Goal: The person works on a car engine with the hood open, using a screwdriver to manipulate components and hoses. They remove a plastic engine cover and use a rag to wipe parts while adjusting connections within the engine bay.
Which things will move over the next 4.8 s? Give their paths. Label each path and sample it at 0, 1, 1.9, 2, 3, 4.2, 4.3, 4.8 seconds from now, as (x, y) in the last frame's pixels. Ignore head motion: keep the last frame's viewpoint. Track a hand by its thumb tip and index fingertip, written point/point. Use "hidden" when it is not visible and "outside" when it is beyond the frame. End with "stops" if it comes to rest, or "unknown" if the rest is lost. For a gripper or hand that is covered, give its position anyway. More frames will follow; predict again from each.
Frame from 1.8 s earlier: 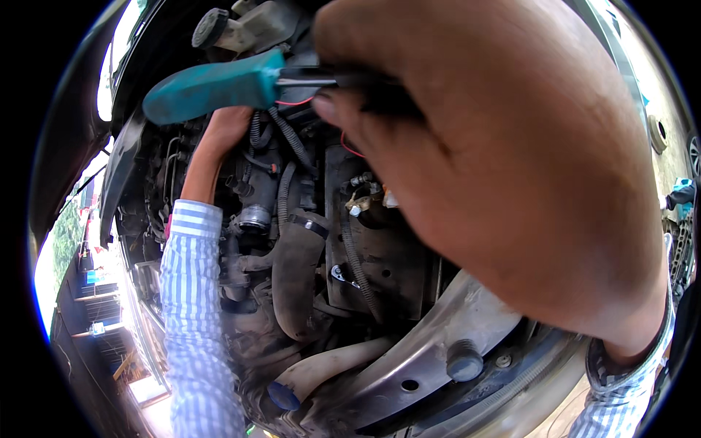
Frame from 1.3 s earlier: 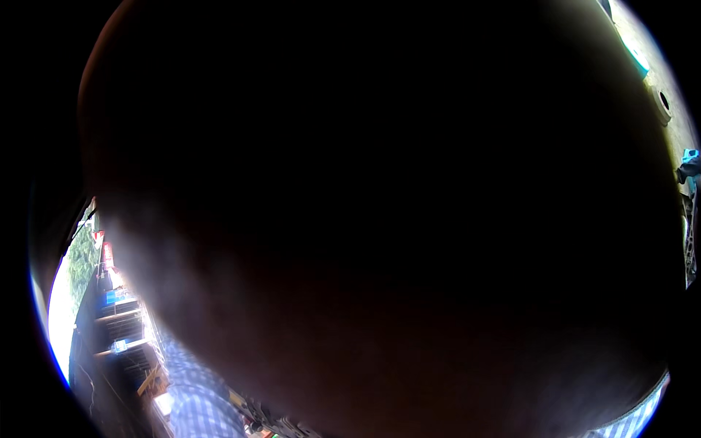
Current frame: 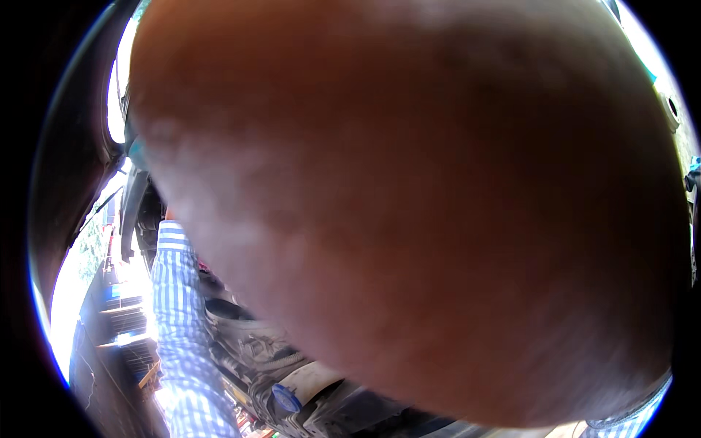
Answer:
teal-handled screwdriver: (136, 153) (234, 92) (274, 77) (283, 74) (274, 73) (309, 66) (309, 65) (302, 65)
left hand: (234, 136)/(241, 125) (253, 136)/(246, 113) (269, 100)/(271, 105) (276, 95)/(282, 101) (273, 92)/(288, 91) (279, 85)/(283, 94) (281, 84)/(280, 92) (295, 74)/(264, 76)
right hand: (283, 151)/(298, 124) (297, 97)/(320, 82) (328, 89)/(361, 78) (338, 89)/(369, 79) (325, 93)/(359, 74) (364, 82)/(389, 73) (363, 80)/(392, 71) (356, 81)/(381, 71)

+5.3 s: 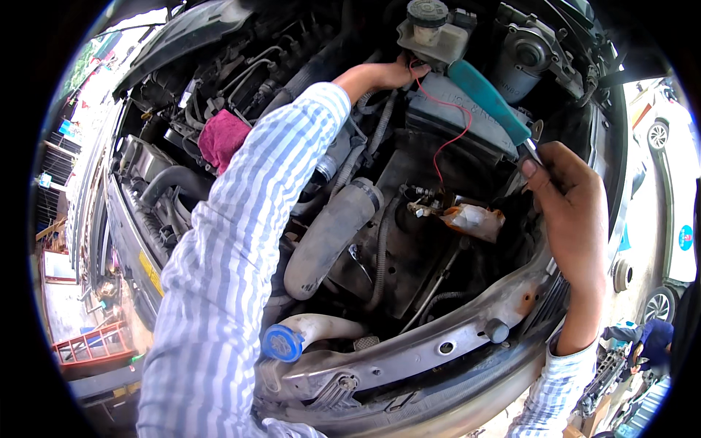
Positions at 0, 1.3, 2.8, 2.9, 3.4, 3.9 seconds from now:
teal-handled screwdriver: (509, 123) (528, 137) (512, 156) (518, 159) (520, 166) (506, 169)
thick gray rubber intake hose: (328, 237) hidden (379, 258) (379, 262) (388, 276) (390, 272)
left hand: (433, 71)/(410, 51) (392, 63)/(387, 54) (389, 284)/(367, 219) (385, 294)/(364, 226) (386, 313)/(372, 246) (390, 309)/(379, 242)
right hand: (529, 165)/(535, 167) (531, 175)/(530, 168) (527, 190)/(534, 195) (529, 192)/(537, 197) (532, 196)/(538, 200) (523, 199)/(530, 198)

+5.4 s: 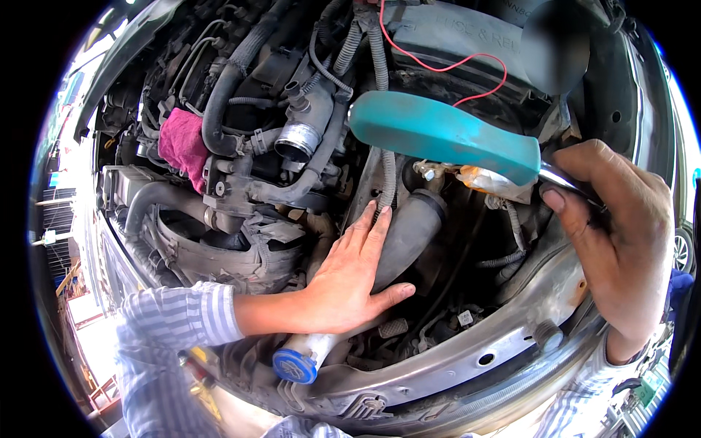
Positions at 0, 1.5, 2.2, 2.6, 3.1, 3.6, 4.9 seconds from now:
teal-handled screwdriver: (498, 153) (503, 151) (501, 157) (506, 159) (512, 154) (525, 153) (508, 176)
thick gray rubber intake hose: (394, 247) (392, 242) (396, 243) (399, 245) (400, 241) (400, 240) (384, 236)
left hand: (404, 290)/(381, 208) (396, 289)/(378, 203) (400, 286)/(384, 205) (408, 287)/(385, 205) (401, 287)/(385, 203) (411, 286)/(387, 204) (381, 215)/(355, 189)
right hand: (555, 192)/(563, 176) (562, 183)/(571, 170) (557, 191)/(568, 184) (550, 186)/(567, 184) (571, 187)/(582, 187) (522, 160)/(534, 156) (547, 173)/(560, 166)

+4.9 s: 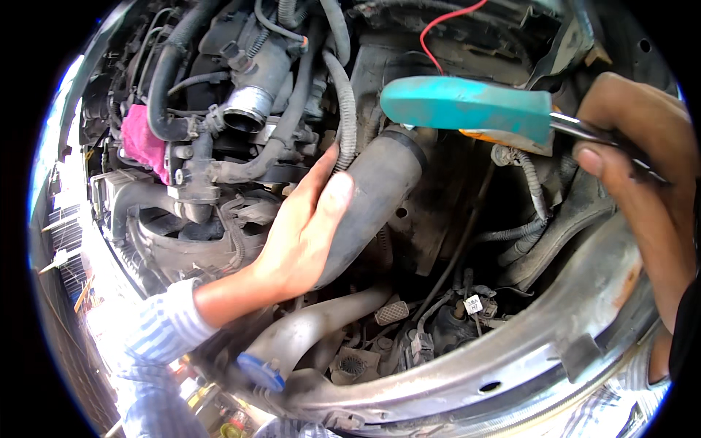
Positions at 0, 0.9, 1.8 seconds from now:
teal-handled screwdriver: (520, 114) (509, 116) (505, 99)
thick gray rubber intake hose: (365, 208) (350, 214) (354, 215)
left hand: (352, 182)/(330, 154) (362, 129)/(317, 107) (358, 119)/(327, 111)
right hand: (576, 108)/(593, 98) (588, 155)/(603, 143) (575, 137)/(580, 113)

